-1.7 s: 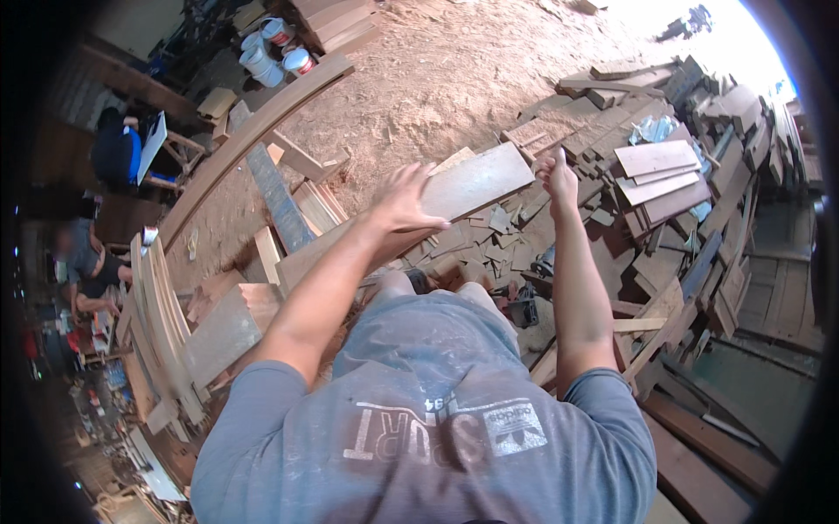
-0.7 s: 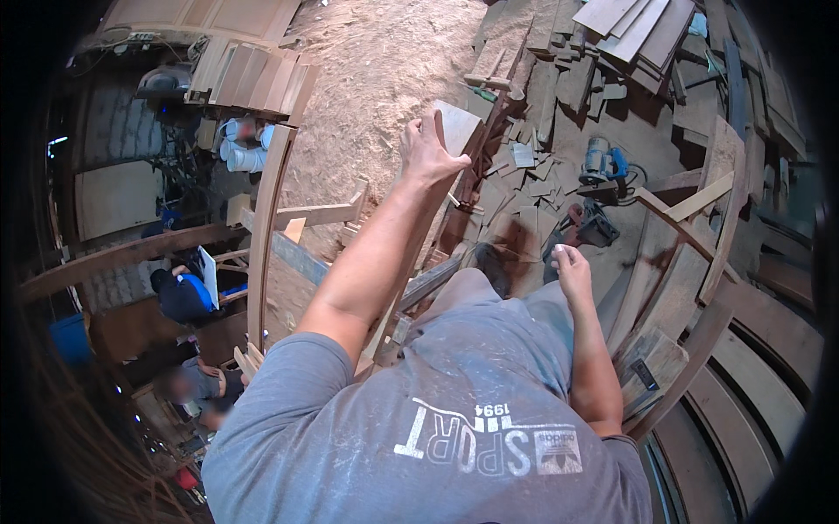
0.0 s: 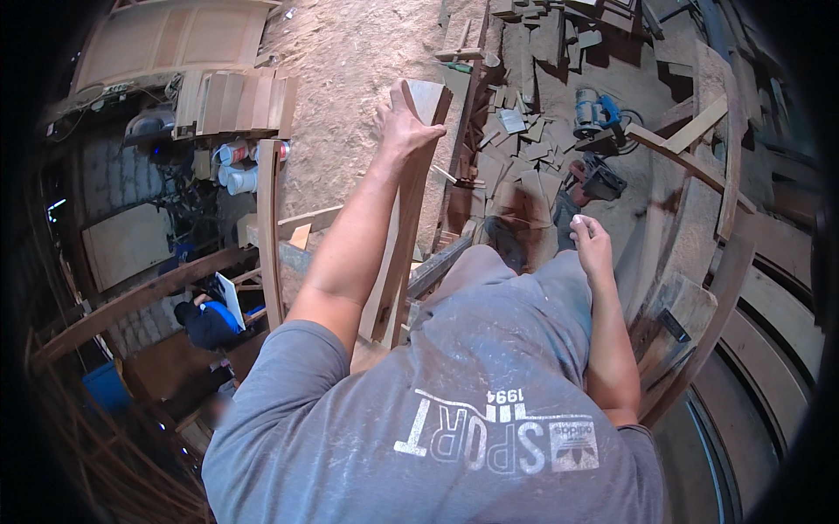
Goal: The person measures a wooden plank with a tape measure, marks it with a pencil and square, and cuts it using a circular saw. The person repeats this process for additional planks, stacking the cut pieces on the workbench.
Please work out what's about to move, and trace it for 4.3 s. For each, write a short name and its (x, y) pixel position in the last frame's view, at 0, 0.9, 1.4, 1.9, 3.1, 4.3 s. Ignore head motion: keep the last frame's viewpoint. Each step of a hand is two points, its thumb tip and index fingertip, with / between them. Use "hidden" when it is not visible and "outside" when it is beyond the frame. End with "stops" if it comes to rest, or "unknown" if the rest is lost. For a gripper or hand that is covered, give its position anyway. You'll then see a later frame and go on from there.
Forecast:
long wooden plank with mortise: (408, 210) (399, 195) (401, 194) (401, 192) (402, 186) (407, 195)
braced wooden saw guide square: (697, 141) (697, 141) (697, 141) (692, 138) (651, 104) (389, 147)
left hand: (440, 130)/(396, 80) (405, 236)/(366, 189) (404, 248)/(361, 195) (400, 252)/(363, 200) (414, 214)/(375, 175) (395, 197)/(378, 193)
right hand: (576, 218)/(574, 219) (748, 197)/(755, 197) (742, 216)/(760, 216) (734, 219)/(747, 215) (718, 177)/(735, 174) (452, 160)/(459, 157)

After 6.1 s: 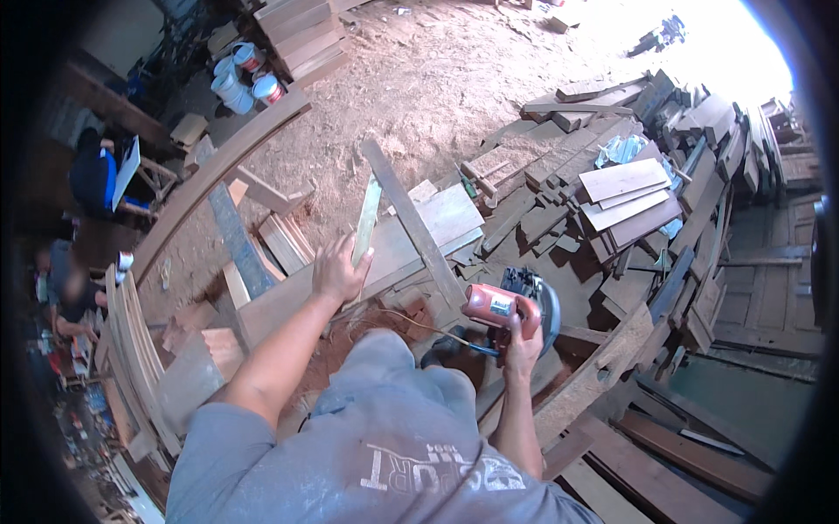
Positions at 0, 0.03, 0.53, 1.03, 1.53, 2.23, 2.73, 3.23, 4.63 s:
braced wooden saw guide square: (400, 210) (399, 209) (392, 207) (388, 205) (386, 201) (382, 192) (382, 192) (377, 185) (377, 193)
red circular saw: (514, 308) (518, 310) (493, 291) (469, 275) (468, 264) (454, 245) (450, 234) (443, 223) (465, 226)
right hand: (518, 314)/(521, 305) (523, 312)/(525, 304) (522, 297)/(525, 293) (490, 290)/(496, 286) (484, 282)/(489, 269) (468, 254)/(467, 243) (462, 240)/(464, 232) (447, 223)/(449, 216) (480, 212)/(476, 207)

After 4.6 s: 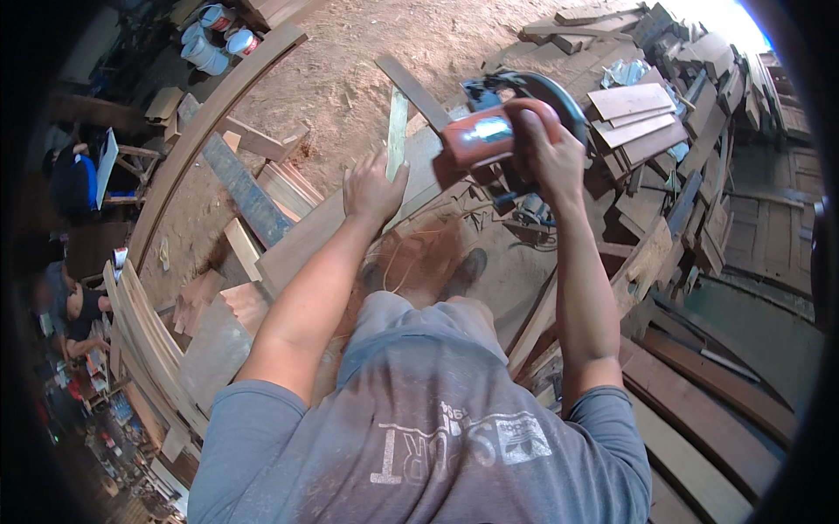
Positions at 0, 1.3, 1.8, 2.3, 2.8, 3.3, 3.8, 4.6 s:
long wooden plank with mortise: (343, 216) (343, 216) (343, 216) (343, 216) (343, 216) (343, 216) (390, 184) (372, 11)
braced wooden saw guide square: (410, 102) (384, 159) (430, 123) (611, 184) (622, 262) (637, 269) stops
red circular saw: (511, 131) hidden (494, 259) stops
left hand: (404, 165)/(386, 149) (365, 181)/(348, 161) (389, 177)/(369, 163) (392, 156)/(376, 144) (416, 174)/(383, 135) (419, 201)/(385, 139) (422, 195)/(415, 168) (318, 19)/(306, 35)
right hand: (530, 114)/(520, 111) (485, 261)/(494, 258) (475, 187)/(463, 208) (627, 231)/(610, 235) (630, 309)/(621, 319) (497, 161)/(495, 163) (501, 117)/(502, 122) (522, 48)/(486, 51)

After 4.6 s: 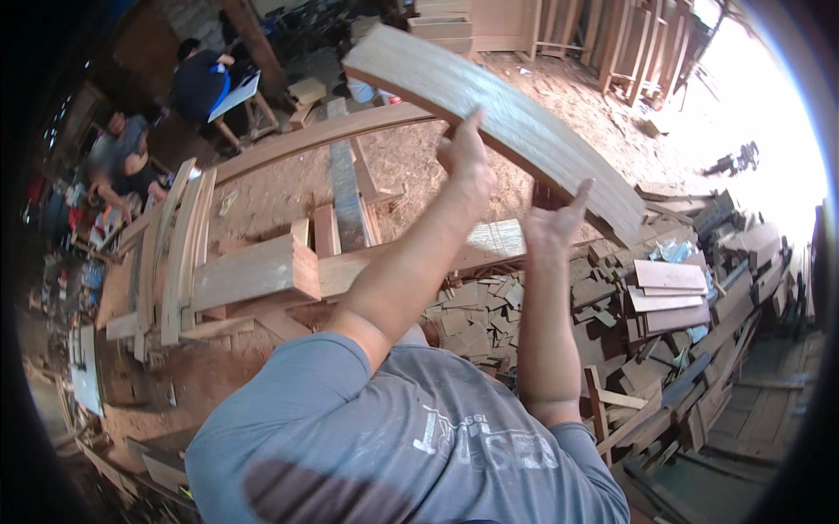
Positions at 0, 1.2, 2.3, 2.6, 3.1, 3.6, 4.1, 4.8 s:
long wooden plank with mortise: (505, 121) (509, 188) (438, 252) (435, 254) stops
left hand: (475, 108)/(460, 114) (465, 262)/(439, 246) (431, 289)/(443, 232) (419, 285)/(432, 230) (414, 282)/(425, 231) (412, 284)/(423, 230) (408, 285)/(421, 233) (420, 280)/(415, 229)
right hand: (581, 182)/(560, 180) (599, 216)/(589, 216) (514, 238)/(508, 240) (510, 242)/(503, 243) (499, 239)/(494, 240) (497, 240)/(493, 243) (491, 243)/(489, 258) (466, 274)/(460, 286)

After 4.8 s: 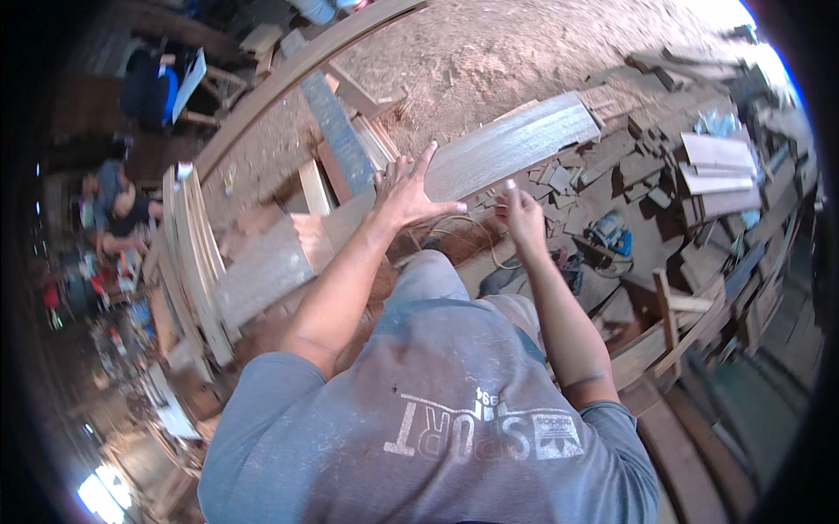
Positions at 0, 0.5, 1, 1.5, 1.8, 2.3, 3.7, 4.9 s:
long wooden plank with mortise: (459, 170) (470, 167) (472, 173) (470, 174) (449, 184) (428, 191) (461, 170) (475, 171)
left hand: (457, 204)/(433, 144) (470, 158)/(458, 156) (467, 154)/(455, 145) (464, 154)/(454, 145) (441, 159)/(433, 147) (370, 207)/(358, 198) (447, 162)/(435, 147) (469, 152)/(460, 136)
right hand: (509, 183)/(504, 195) (443, 197)/(476, 194) (442, 194)/(477, 193) (440, 194)/(475, 192) (437, 206)/(465, 197) (395, 237)/(416, 223) (426, 209)/(463, 201) (450, 189)/(484, 185)

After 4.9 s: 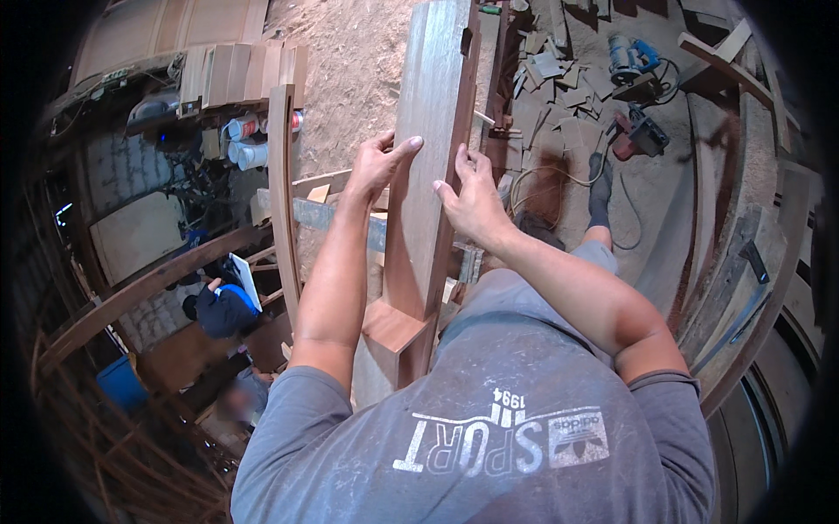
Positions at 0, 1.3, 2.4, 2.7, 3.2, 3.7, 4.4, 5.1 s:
black metal try square: (749, 261) (749, 261) (466, 141) (468, 138) (464, 140) (459, 138) (442, 145) (404, 115)
dark blue marking pencil: (728, 335) (705, 334) (568, 198) (571, 186) (581, 146) (550, 140) (510, 128) (560, 123)
left hand: (420, 140)/(411, 134) (489, 151)/(444, 108) (447, 146)/(432, 134) (449, 146)/(431, 135) (444, 160)/(431, 155) (444, 157)/(433, 153) (446, 159)/(436, 152) (406, 162)/(390, 159)
right hand: (438, 182)/(466, 146) (699, 342)/(719, 330) (564, 175)/(544, 179) (566, 173)/(560, 158) (564, 140)/(544, 133) (515, 129)/(507, 122) (466, 128)/(468, 124) (522, 123)/(519, 116)

